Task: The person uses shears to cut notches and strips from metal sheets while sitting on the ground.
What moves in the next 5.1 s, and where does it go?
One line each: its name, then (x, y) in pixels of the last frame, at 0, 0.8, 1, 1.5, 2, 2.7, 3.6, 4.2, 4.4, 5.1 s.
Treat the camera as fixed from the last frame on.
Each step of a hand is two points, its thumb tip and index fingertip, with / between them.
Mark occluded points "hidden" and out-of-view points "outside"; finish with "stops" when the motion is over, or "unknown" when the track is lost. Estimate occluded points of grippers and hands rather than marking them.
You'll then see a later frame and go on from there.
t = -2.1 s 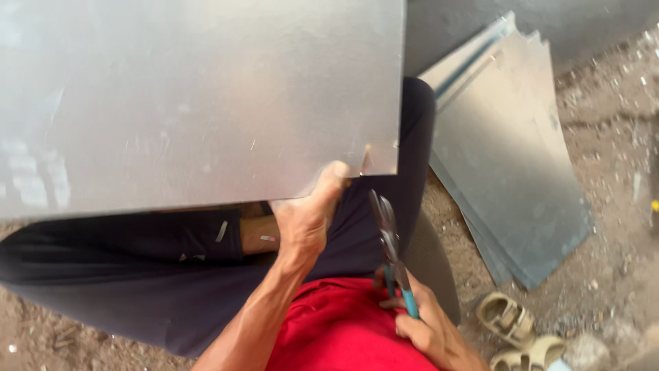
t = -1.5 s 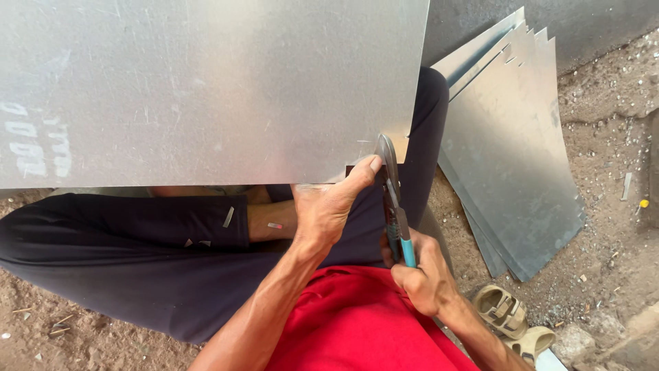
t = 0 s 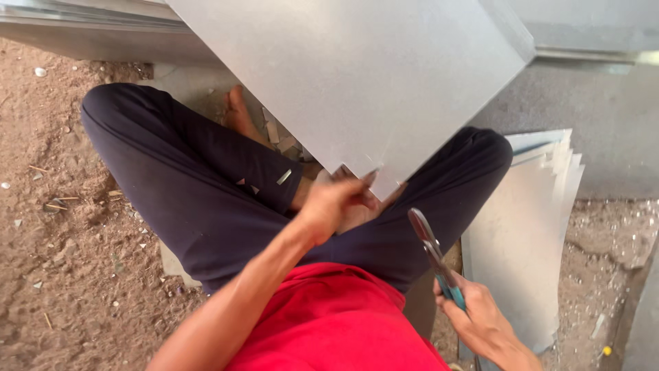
tin snips with teal handles: (437, 260) (419, 237) (418, 242) (426, 244) (380, 222) (364, 205) (424, 246) (430, 234) (436, 231) (448, 237)
galvanized metal sheet: (350, 57) (359, 60) (357, 50) outside (372, 37) (354, 56) (374, 91) (368, 93) (370, 82) (352, 61)
left hand: (368, 185)/(375, 178) (380, 210)/(364, 182) (395, 224)/(384, 190) (474, 185)/(457, 164) (302, 156)/(286, 125) (299, 158)/(293, 133) (439, 181)/(439, 179) (440, 182)/(439, 182) (438, 180)/(434, 178) (417, 193)/(409, 180)
right hand: (449, 301)/(441, 294) (455, 279)/(454, 278) (442, 287)/(442, 286) (431, 282)/(425, 277) (392, 281)/(373, 267) (386, 254)/(380, 250) (410, 303)/(399, 252) (411, 281)/(405, 266) (413, 261)/(421, 250) (428, 277)/(422, 269)

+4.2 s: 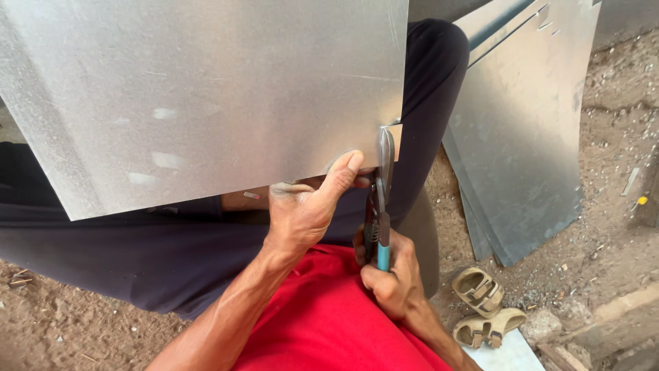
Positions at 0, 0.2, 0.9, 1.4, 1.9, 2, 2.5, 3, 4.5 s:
tin snips with teal handles: (381, 206) (388, 200) (411, 194) (387, 203) (391, 197) (392, 194) (324, 218) (288, 227) (358, 225)
galvanized metal sheet: (211, 82) (204, 69) (169, 47) (248, 47) (246, 57) (248, 58) (171, 53) (144, 79) (160, 62)
left hand: (355, 159)/(358, 156) (350, 159)/(350, 154) (332, 182)/(318, 168) (390, 145)/(386, 135) (388, 146)/(389, 138) (386, 141)/(388, 137) (204, 229)/(166, 182) (173, 254)/(153, 199) outside/(32, 192)
right hand: (368, 270)/(362, 251) (368, 245)/(378, 226) (398, 249)/(390, 241) (367, 272)/(354, 242) (370, 264)/(362, 248) (364, 262)/(353, 246) (356, 278)/(325, 226) (330, 278)/(314, 261) (379, 270)/(373, 269)

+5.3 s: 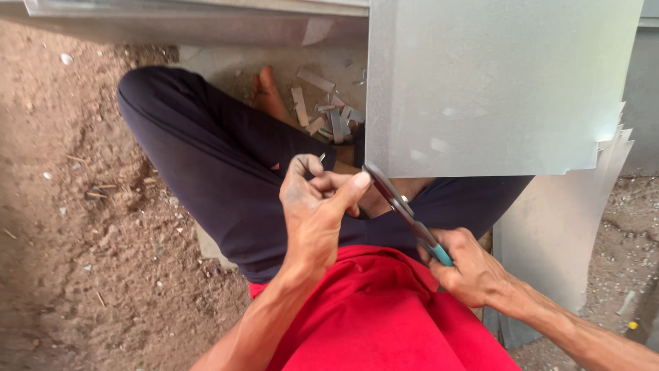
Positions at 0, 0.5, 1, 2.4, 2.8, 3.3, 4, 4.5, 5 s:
tin snips with teal handles: (408, 216) (416, 246) (416, 246) (439, 253) (353, 195) (315, 192) (454, 227) (448, 223) (433, 199)
galvanized metal sheet: (499, 67) (484, 72) (479, 142) (548, 228) stops
galvanized metal sheet: hidden outside outside (408, 13) (319, 25) (278, 40) outside (495, 60) (478, 62)
left hand: (363, 180)/(330, 172) (434, 141)/(431, 142) (463, 176)/(451, 181) (296, 163)/(258, 135) (203, 186)/(200, 167) (206, 190)/(183, 196) (230, 90)/(265, 122) (381, 125)/(385, 125) (377, 130)/(383, 132)
right hand: (438, 265)/(436, 263) (501, 237)/(482, 212) (561, 333)/(566, 334) (451, 274)/(447, 264) (409, 248)/(370, 210) (380, 233)/(342, 205) (453, 266)/(451, 259) (456, 285)/(434, 259) (452, 256)/(439, 242)

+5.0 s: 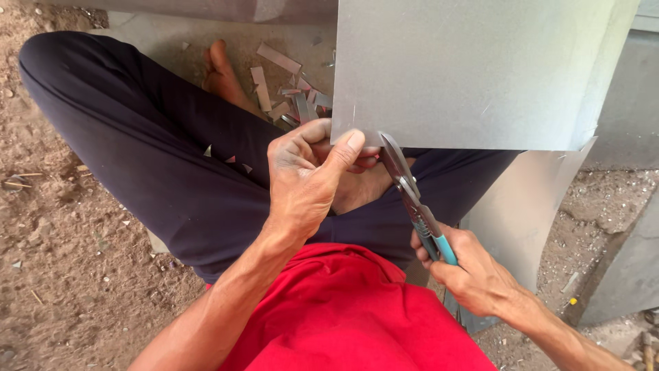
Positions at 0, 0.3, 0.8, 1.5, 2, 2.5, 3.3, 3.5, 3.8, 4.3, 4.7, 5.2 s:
tin snips with teal handles: (417, 206) (419, 207) (480, 246) (482, 212) (445, 266) (406, 233) (407, 231) (421, 242) (483, 231) (491, 233) (487, 235) (451, 238)
galvanized metal sheet: (479, 62) (481, 59) (360, 31) (356, 54) (369, 43) (389, 55) (373, 49) (387, 39) (380, 24) (382, 42) (382, 39) outside
left hand: (359, 136)/(365, 136) (367, 47)/(342, 89) (490, 155)/(485, 155) (495, 149)/(493, 144) (359, 138)/(343, 156) (356, 196)/(340, 143) (357, 185)/(363, 172) (360, 189)/(366, 171) (447, 161)/(441, 144) (503, 180)/(499, 176) (485, 182)/(476, 177) (510, 186)/(496, 173)
right hand: (434, 267)/(421, 248) (440, 263)/(436, 256) (447, 293)/(434, 254) (447, 270)/(441, 262) (453, 325)/(428, 275) (437, 300)/(403, 244) (434, 281)/(429, 267) (436, 287)/(432, 282) (447, 284)/(437, 272) (451, 289)/(446, 234) (455, 274)/(451, 263) (428, 277)/(423, 272)

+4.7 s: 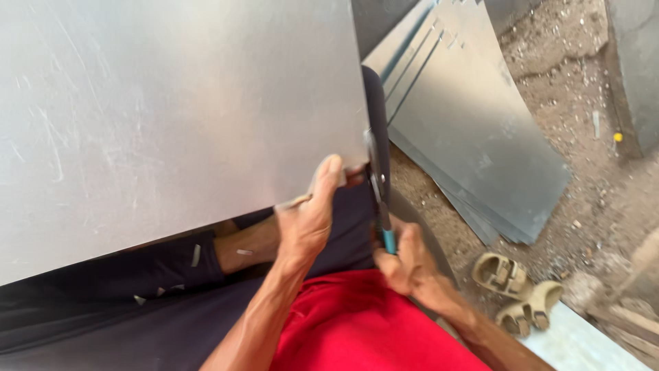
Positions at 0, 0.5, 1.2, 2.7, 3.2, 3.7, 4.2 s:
tin snips with teal handles: (380, 201) (373, 212) (347, 192) (310, 196) (353, 206) (354, 202) (344, 191)
galvanized metal sheet: (175, 113) (98, 121) (18, 106) (73, 174) (161, 151) (161, 157) (154, 156)
left hand: (334, 163)/(334, 160) (328, 165)/(322, 156) outside/(24, 265) (161, 218)/(177, 235) (287, 159)/(296, 152) (295, 167)/(297, 159) (296, 173)/(299, 167)
right hand: (382, 249)/(378, 239) (380, 259)/(377, 255) (356, 243)/(346, 242) (346, 233)/(323, 222) (363, 270)/(339, 228) (361, 261)/(351, 245) (346, 245)/(341, 237)

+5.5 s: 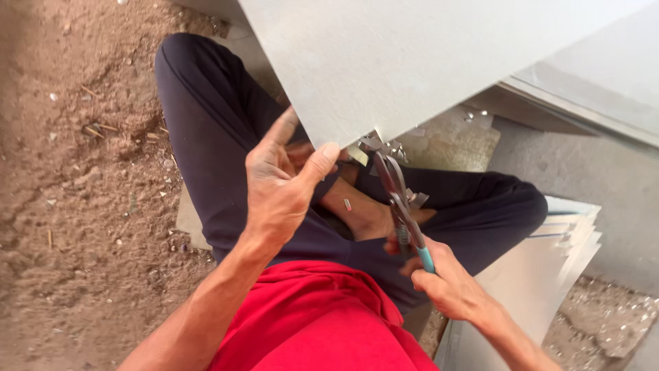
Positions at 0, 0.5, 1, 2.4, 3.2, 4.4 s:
tin snips with teal handles: (402, 211) (372, 184) (382, 191) (408, 253) (475, 269) (449, 263)
galvanized metal sheet: (412, 46) (369, 21) (377, 13) (400, 25) (469, 51) (457, 109)
left hand: (338, 149)/(323, 101) (308, 140)/(292, 96) (301, 131)/(288, 80) (376, 159)/(379, 122) (430, 151)/(431, 150) (488, 211)/(488, 206)
right hand: (415, 275)/(395, 240) (401, 240)/(367, 195) (407, 244)/(382, 215) (403, 304)/(397, 296) (448, 309)/(437, 297) (424, 306)/(419, 276)

